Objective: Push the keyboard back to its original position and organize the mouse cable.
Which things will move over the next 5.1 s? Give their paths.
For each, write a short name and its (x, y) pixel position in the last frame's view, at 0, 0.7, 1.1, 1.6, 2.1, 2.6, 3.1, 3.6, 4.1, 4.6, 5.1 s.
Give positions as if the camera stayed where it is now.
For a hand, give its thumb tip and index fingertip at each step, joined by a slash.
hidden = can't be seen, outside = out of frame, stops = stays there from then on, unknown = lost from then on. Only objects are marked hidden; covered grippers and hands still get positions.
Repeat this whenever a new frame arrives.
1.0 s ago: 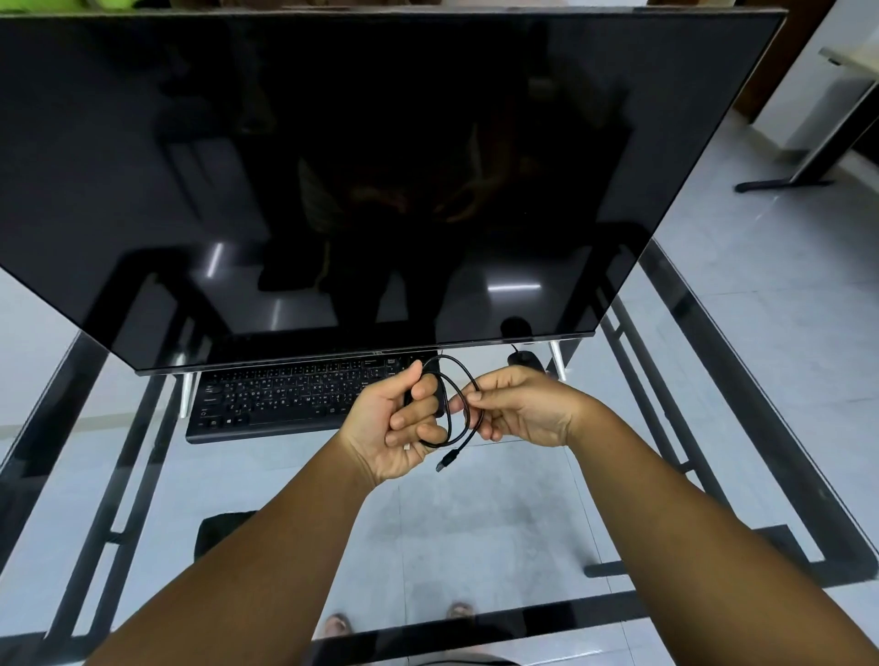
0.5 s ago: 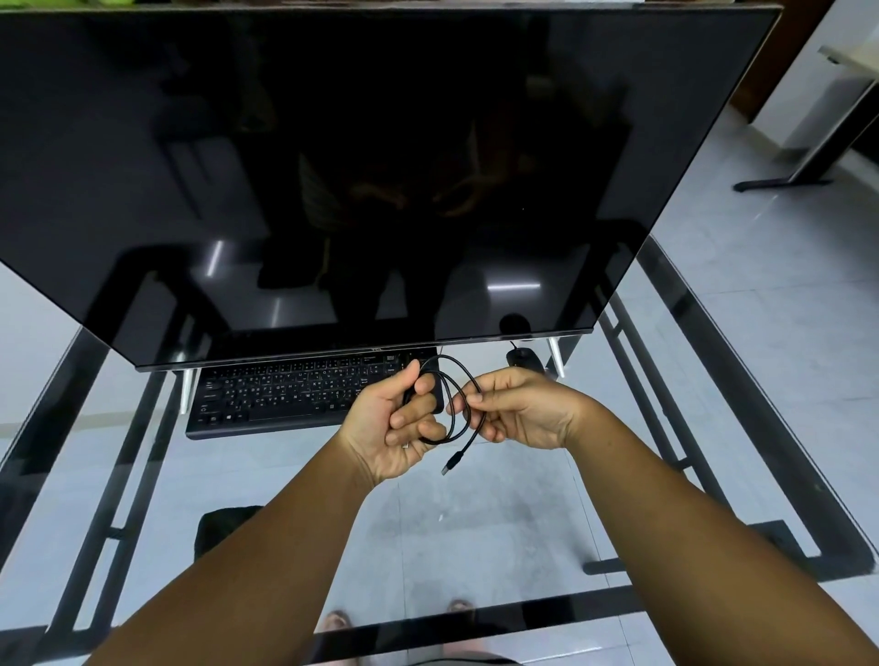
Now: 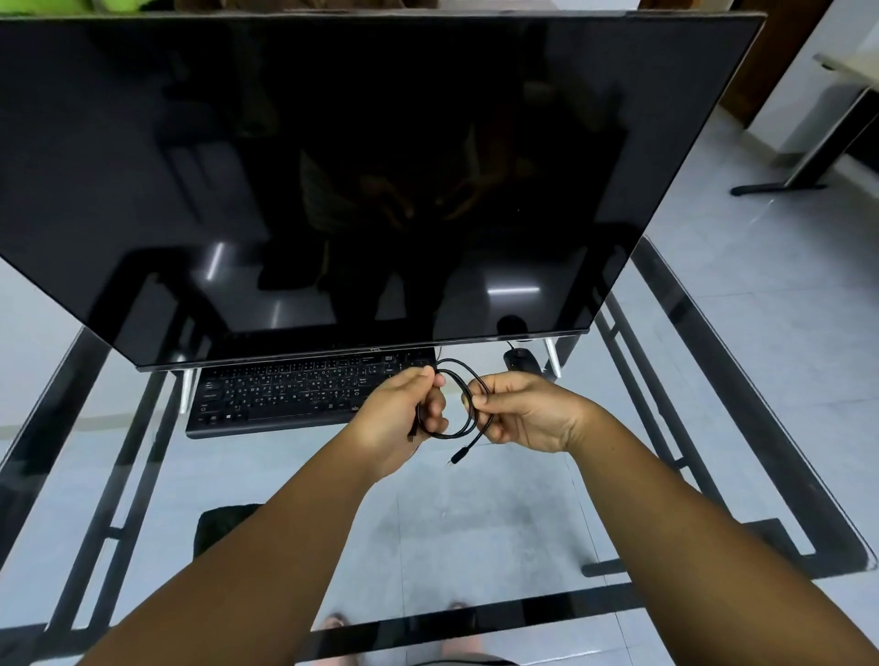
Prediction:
coiled black cable: (455, 402) (457, 409) (453, 414) (438, 386) (460, 389) (486, 386) (480, 376) stops
folded black cloth: (221, 526) (221, 526) (221, 526) (221, 526) (221, 526) (221, 526) (221, 526) (221, 526) (221, 526) (230, 569) (217, 552)
small wooden-handled brush: hidden hidden (290, 577) (290, 577) (290, 577) (290, 577) (290, 577) (290, 577) (290, 577) (276, 556) (262, 511)
left hand: (431, 370)/(445, 386) (438, 395)/(438, 399) (438, 399)/(434, 406) (419, 371)/(417, 372) (441, 380)/(431, 368) (433, 388)/(438, 372) (401, 399)/(385, 369) (387, 404)/(376, 375) (276, 463)/(255, 430) (235, 531)/(198, 528) (218, 517)/(193, 524)
right hand: (468, 404)/(472, 405) (479, 390)/(486, 383) (473, 403)/(476, 395) (465, 381)/(457, 395) (479, 395)/(481, 400) (497, 404)/(501, 405) (492, 389)/(494, 387) (497, 387)/(500, 390) (408, 435)/(404, 436) (280, 537)/(309, 537) (281, 489)/(298, 492)

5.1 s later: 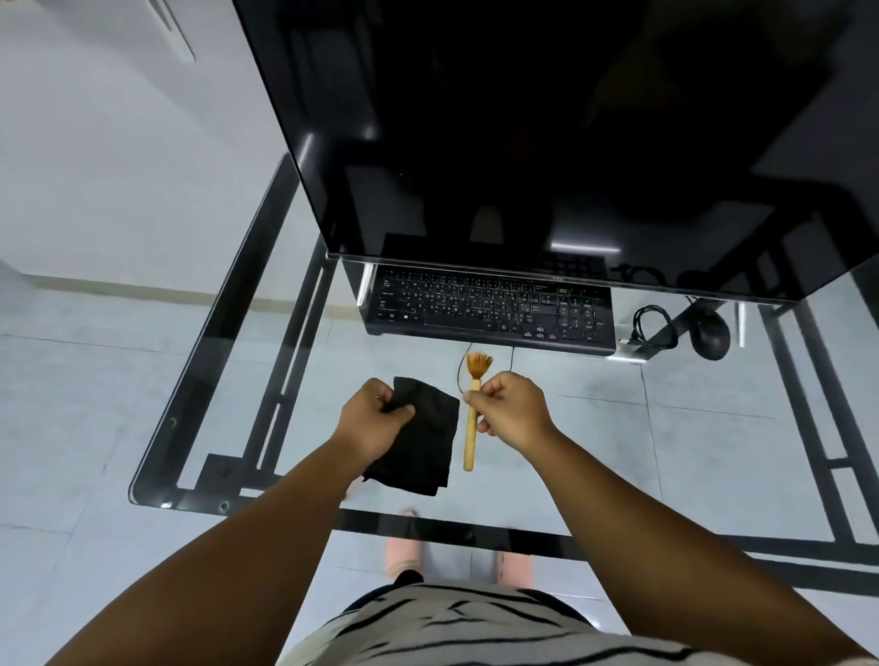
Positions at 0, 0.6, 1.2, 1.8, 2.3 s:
folded black cloth: (415, 437) (347, 221) outside outside outside
small wooden-handled brush: (472, 411) (454, 152) outside outside outside
left hand: (408, 406)/(390, 407) (333, 174)/(297, 146) outside outside outside
right hand: (467, 395)/(481, 401) (449, 152)/(470, 150) outside outside outside

